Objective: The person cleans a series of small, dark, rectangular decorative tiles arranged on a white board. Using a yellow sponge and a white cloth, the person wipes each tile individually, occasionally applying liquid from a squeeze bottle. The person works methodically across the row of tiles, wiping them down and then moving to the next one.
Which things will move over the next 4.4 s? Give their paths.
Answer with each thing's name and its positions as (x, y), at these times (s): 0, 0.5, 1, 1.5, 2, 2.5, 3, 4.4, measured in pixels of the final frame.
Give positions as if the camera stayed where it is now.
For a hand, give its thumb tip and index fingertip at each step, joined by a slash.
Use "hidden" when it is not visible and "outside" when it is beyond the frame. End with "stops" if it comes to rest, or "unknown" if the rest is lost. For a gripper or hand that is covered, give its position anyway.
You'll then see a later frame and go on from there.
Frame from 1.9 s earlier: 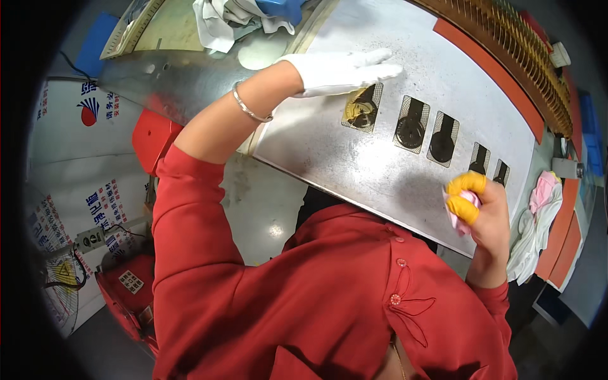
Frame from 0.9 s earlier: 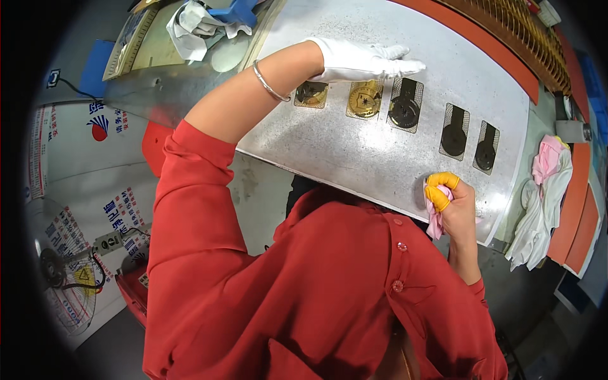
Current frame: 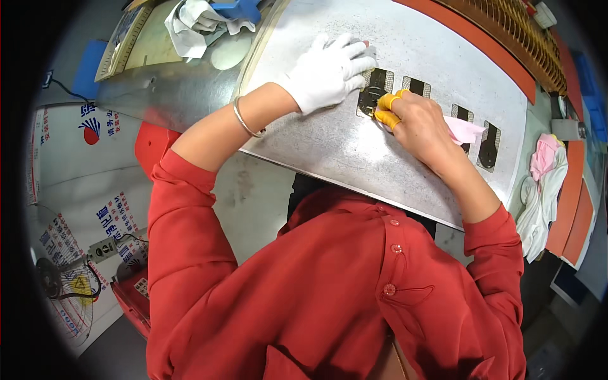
small pink cloth: (461, 130) (436, 117) (443, 113) (474, 214) (482, 210) (498, 222) (506, 220) (501, 218)
left hand: (361, 80)/(369, 63) (361, 84)/(374, 64) (365, 82)/(374, 61) (409, 63)/(407, 50) (434, 65)/(435, 56) (464, 87)/(458, 77) (468, 76)/(458, 70) (517, 132)/(500, 113)
right hand: (384, 114)/(385, 108) (379, 108)/(379, 104) (381, 116)/(385, 117) (453, 199)/(455, 188) (444, 197)/(444, 191) (445, 195)/(445, 193) (444, 196)/(443, 194) (433, 199)/(432, 193)

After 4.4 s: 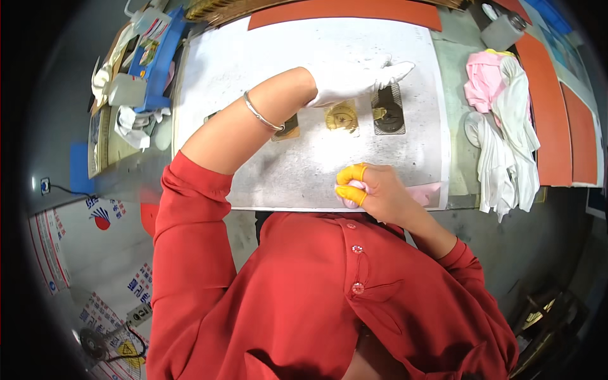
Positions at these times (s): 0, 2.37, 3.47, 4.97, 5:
small pink cloth: (359, 192) (561, 132) stops
white cloth wrapped over a round pad: (492, 163) (429, 196) (277, 188) (146, 52) (146, 53)
left hand: (402, 73)/(392, 64) (425, 197)/(423, 136) (261, 222)/(230, 156) (145, 77)/(128, 78) (147, 75)/(131, 74)
right hand: (340, 190)/(340, 184) (436, 162)/(429, 141) (256, 168)/(260, 178) (130, 24)/(127, 30) (130, 24)/(126, 30)

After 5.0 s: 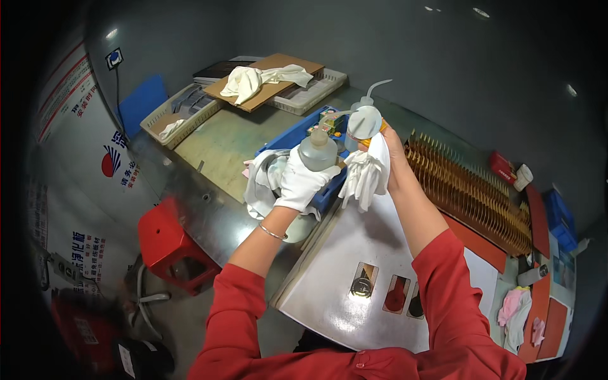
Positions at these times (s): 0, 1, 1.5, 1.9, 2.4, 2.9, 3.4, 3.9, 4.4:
white cloth wrapped over a round pad: (366, 160) (430, 203) (504, 353) (505, 335) (505, 343) (468, 347) (462, 331) (456, 347) (451, 360)
translucent squeeze bottle: (318, 151) (330, 162) (326, 168) stops
left hand: (341, 171)/(320, 145) (332, 167)/(310, 139) (519, 299)/(527, 294) (515, 302)/(518, 302) (519, 296)/(521, 297) (454, 333)/(466, 298) (447, 325)/(456, 293) (449, 325)/(463, 296) (441, 335)/(461, 295)
right hand: (375, 113)/(363, 110) (439, 173)/(436, 174) (522, 323)/(522, 321) (510, 316)/(511, 313) (516, 330)/(520, 324) (472, 320)/(475, 315) (459, 299)/(464, 296) (454, 321)/(459, 320) (448, 337)/(456, 339)

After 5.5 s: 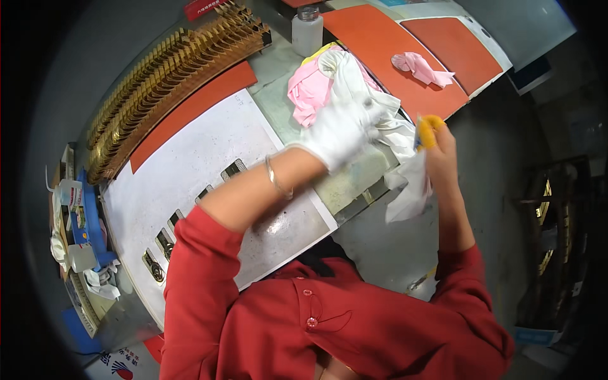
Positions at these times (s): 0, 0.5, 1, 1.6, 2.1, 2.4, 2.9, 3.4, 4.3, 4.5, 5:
white cloth wrapped over a round pad: (412, 179) (415, 186) (267, 223) (263, 216) (274, 239) (265, 250) (225, 220) (237, 251) (210, 243) (213, 254) (224, 282)
left hand: (378, 131)/(377, 119) (368, 116)/(365, 107) (227, 232)/(188, 201) (229, 223)/(197, 194) (237, 235)/(200, 191) (208, 240)/(170, 203) (199, 241)/(166, 214) (202, 248)/(172, 212) (184, 257)/(153, 230) (186, 259)/(158, 228) (177, 271)/(142, 233)
right hand: (418, 124)/(415, 122) (405, 157)/(407, 147) (224, 197)/(230, 185) (223, 195)/(227, 185) (236, 222)/(247, 213) (239, 238)/(249, 226) (185, 204)/(188, 194) (204, 234)/(210, 227) (173, 229)/(179, 219) (181, 240)/(185, 231) (199, 274)/(203, 263)

